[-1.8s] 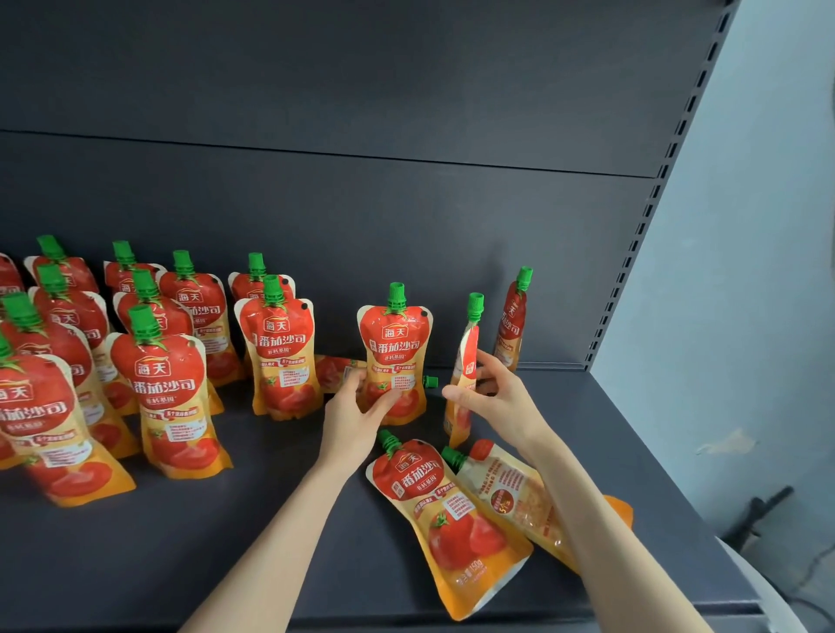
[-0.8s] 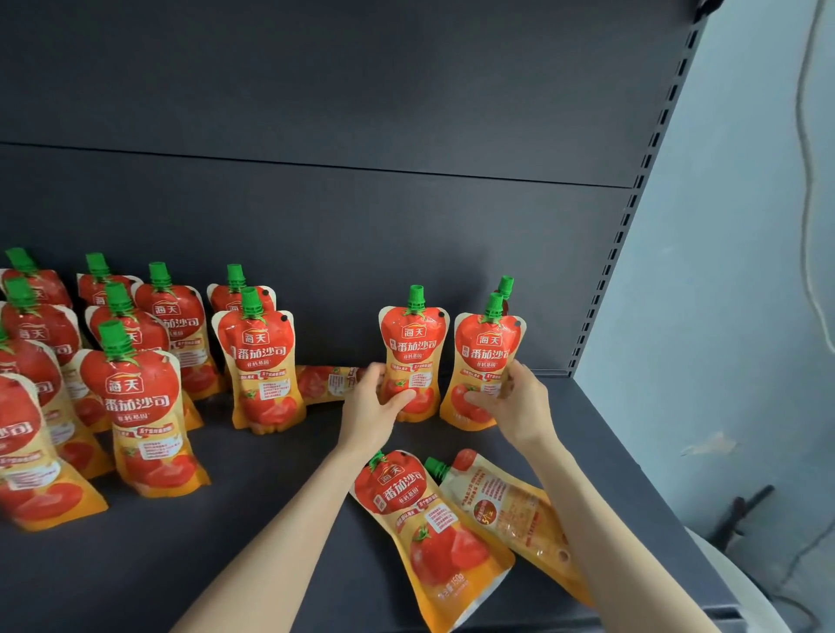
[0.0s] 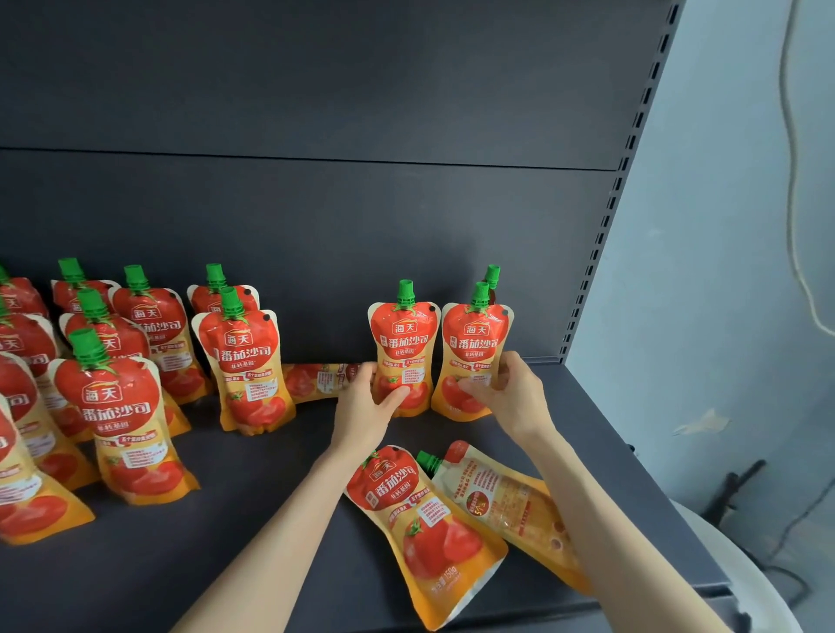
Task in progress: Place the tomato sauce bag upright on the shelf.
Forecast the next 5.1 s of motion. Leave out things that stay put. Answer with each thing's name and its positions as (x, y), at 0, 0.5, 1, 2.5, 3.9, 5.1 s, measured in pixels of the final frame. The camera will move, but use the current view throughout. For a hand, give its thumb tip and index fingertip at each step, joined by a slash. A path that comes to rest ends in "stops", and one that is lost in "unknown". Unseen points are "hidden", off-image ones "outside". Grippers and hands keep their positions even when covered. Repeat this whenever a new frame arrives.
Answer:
tomato sauce pouch with green cap: (403, 354) (417, 353) (426, 348) (427, 357) (406, 359) (406, 359)
tomato sauce pouch with green cap: (471, 359) (486, 349) stops
tomato sauce pouch with green cap: (491, 295) (491, 295) (503, 321) (543, 350) stops
tomato sauce pouch with green cap: (322, 380) (322, 380) (322, 380) (322, 380) (346, 380) (343, 326)
tomato sauce pouch with green cap: (509, 509) (509, 509) (509, 509) (509, 509) (476, 489) (483, 436)
left hand: (409, 382)/(387, 363) (414, 345)/(374, 317) (403, 321)/(390, 317) (419, 366)/(405, 355) (351, 379)/(341, 349) (343, 321)/(321, 317)
right hand: (459, 374)/(482, 358) (515, 300)/(512, 298) (501, 285)/(497, 285) (538, 374)/(548, 345) (450, 434)/(461, 441) (483, 386)/(483, 375)

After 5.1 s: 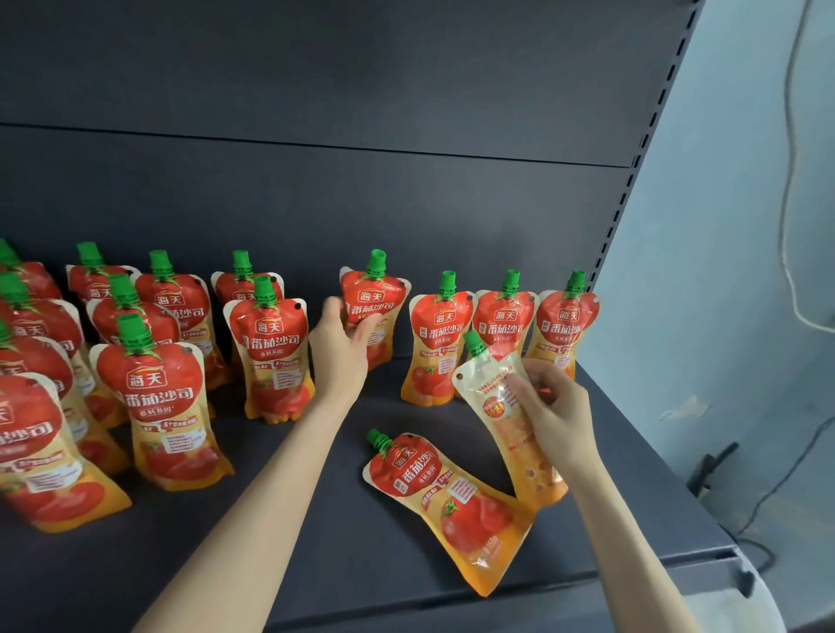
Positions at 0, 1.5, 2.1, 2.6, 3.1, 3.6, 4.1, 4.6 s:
tomato sauce pouch with green cap: (372, 313) (350, 415) (344, 399) (355, 388) (354, 387) (317, 412) (337, 408) (335, 406)
tomato sauce pouch with green cap: (511, 418) (491, 415) (486, 392) (470, 378) (468, 377) (481, 370) stops
tomato sauce pouch with green cap: (447, 506) (447, 506) (447, 506) (447, 506) (447, 506) (427, 496) (429, 405) (431, 399)
left hand: (372, 309)/(349, 305) (362, 427)/(344, 390) (346, 416)/(326, 378) (354, 386)/(336, 357) (358, 408)/(343, 383) (326, 435)/(312, 413) (348, 442)/(318, 401) (341, 440)/(314, 399)
right hand: (512, 371)/(509, 361) (476, 402)/(477, 367) (462, 400)/(486, 369) (457, 402)/(475, 363) (459, 413)/(501, 384) (408, 477)/(421, 470) (416, 435)/(442, 398) (415, 444)/(444, 392)

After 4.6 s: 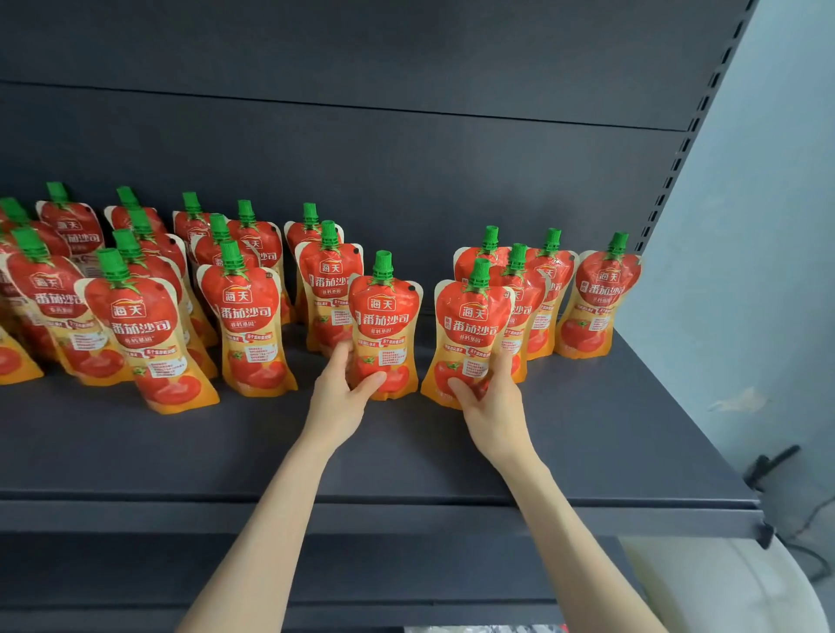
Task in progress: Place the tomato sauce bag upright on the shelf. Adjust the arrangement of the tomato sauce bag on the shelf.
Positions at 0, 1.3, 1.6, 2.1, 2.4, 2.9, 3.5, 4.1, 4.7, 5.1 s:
left hand: (386, 368)/(365, 333) outside outside outside outside outside outside outside outside outside
right hand: (450, 377)/(479, 335) (118, 467)/(122, 451) outside outside outside outside outside outside outside outside

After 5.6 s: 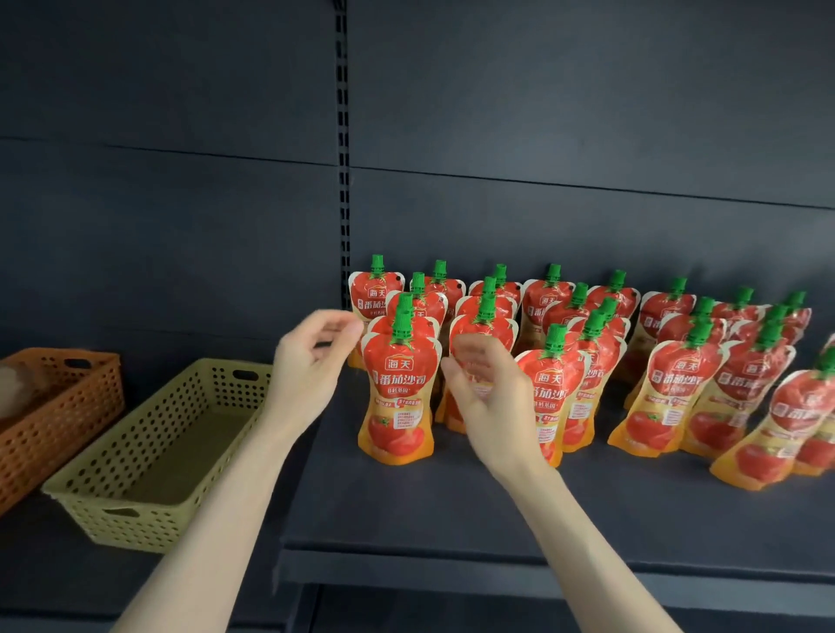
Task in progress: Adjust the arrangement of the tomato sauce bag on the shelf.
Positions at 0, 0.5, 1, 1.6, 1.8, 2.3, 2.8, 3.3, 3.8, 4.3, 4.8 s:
tomato sauce pouch with green cap: (373, 300) (373, 300) (377, 298) (404, 288) (405, 288) (407, 288) (412, 274) stops
tomato sauce pouch with green cap: (442, 292) (442, 292) (439, 291) (463, 289) (464, 290) (462, 288) (459, 280) stops
tomato sauce pouch with green cap: (488, 308) (488, 308) (488, 308) (488, 308) (488, 308) (488, 308) (485, 312) (464, 310) stops
left hand: (360, 323)/(365, 319) (389, 251)/(377, 239) (389, 255)/(385, 253) (414, 257)/(410, 254) (412, 258)/(414, 261) (415, 257)/(414, 255) (432, 271)/(437, 275) (420, 265)/(424, 271) (416, 272)/(419, 278) stops
right hand: (445, 358)/(450, 339) (443, 239)/(447, 232) (433, 272)/(430, 267) (460, 269)/(454, 267) (459, 270)/(454, 267) (459, 269)/(453, 258) (477, 287)/(471, 286) (460, 278)/(454, 277) (461, 278)/(456, 277) (461, 275)/(456, 277) (461, 275)/(457, 267)

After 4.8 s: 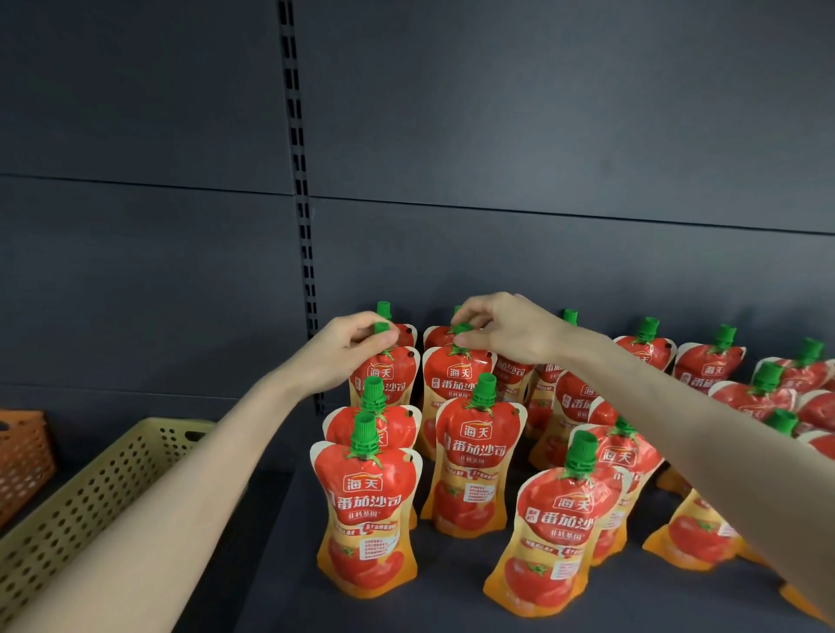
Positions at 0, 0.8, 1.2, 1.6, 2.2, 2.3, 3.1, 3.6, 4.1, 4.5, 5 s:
tomato sauce pouch with green cap: (365, 513) (365, 513) (365, 513) (365, 513) (365, 513) (365, 513) (365, 513) (368, 514) (371, 481) (369, 475) (370, 469)
tomato sauce pouch with green cap: (555, 536) (555, 536) (555, 536) (555, 536) (555, 536) (555, 536) (555, 536) (534, 528) (481, 484) (473, 473) (472, 474)
tomato sauce pouch with green cap: (372, 427) (372, 429) (380, 407) (381, 405) (381, 403) (381, 402) (378, 387) stops
tomato sauce pouch with green cap: (457, 373) (453, 355) stops
tomato sauce pouch with green cap: (474, 461) (473, 461) (461, 435) (460, 432) (461, 431) (461, 430) (458, 377) stops
left hand: (395, 333)/(405, 332) (374, 376)/(399, 389) (378, 345)/(400, 358) (378, 348)/(401, 355) (376, 344)/(400, 355) (376, 344)/(400, 355) (350, 423)/(368, 400) (389, 538)/(368, 489) (385, 520)/(359, 475) (378, 521)/(353, 474) (377, 515)/(354, 469)
right hand: (452, 336)/(448, 322) (457, 395)/(449, 396) (446, 372)/(438, 369) (456, 377)/(446, 364) (459, 374)/(446, 363) (458, 375)/(447, 362) (546, 420)/(530, 413) (519, 516)/(548, 453) (470, 503)/(489, 470) (452, 509)/(474, 472) (450, 513)/(488, 464)

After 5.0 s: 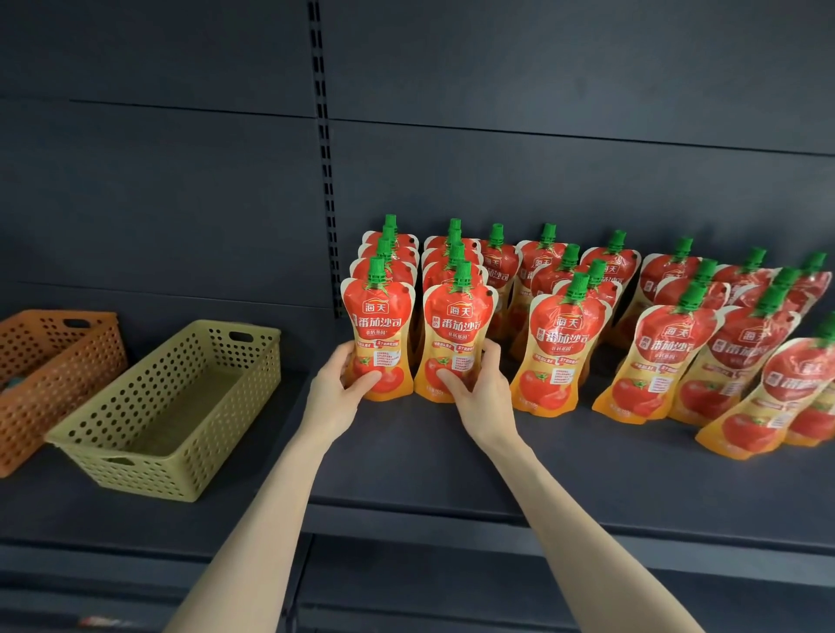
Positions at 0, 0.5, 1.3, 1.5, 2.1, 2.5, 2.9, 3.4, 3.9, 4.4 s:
tomato sauce pouch with green cap: (378, 335) (379, 333) (363, 294) stops
tomato sauce pouch with green cap: (457, 339) (455, 338) (447, 312) stops
tomato sauce pouch with green cap: (560, 351) (560, 351) (560, 351) (560, 351) (567, 358) (483, 367) (386, 365) (376, 361) stops
tomato sauce pouch with green cap: (660, 362) (660, 362) (660, 362) (660, 362) (662, 363) (576, 371) (473, 368) (459, 363) stops
left hand: (383, 367)/(366, 338) (382, 369)/(364, 339) (527, 392)/(503, 358) (568, 375)/(508, 339) (572, 381)/(547, 366) (488, 392)/(468, 372) (397, 388)/(384, 370) (385, 395)/(364, 368) (383, 395)/(364, 371) (384, 399)/(358, 370)
right hand: (439, 368)/(471, 337) (438, 367)/(469, 339) (622, 403)/(632, 389) (650, 391)/(682, 364) (640, 380)/(649, 366) (560, 388)/(557, 365) (461, 383)/(468, 359) (443, 395)/(464, 369) stops

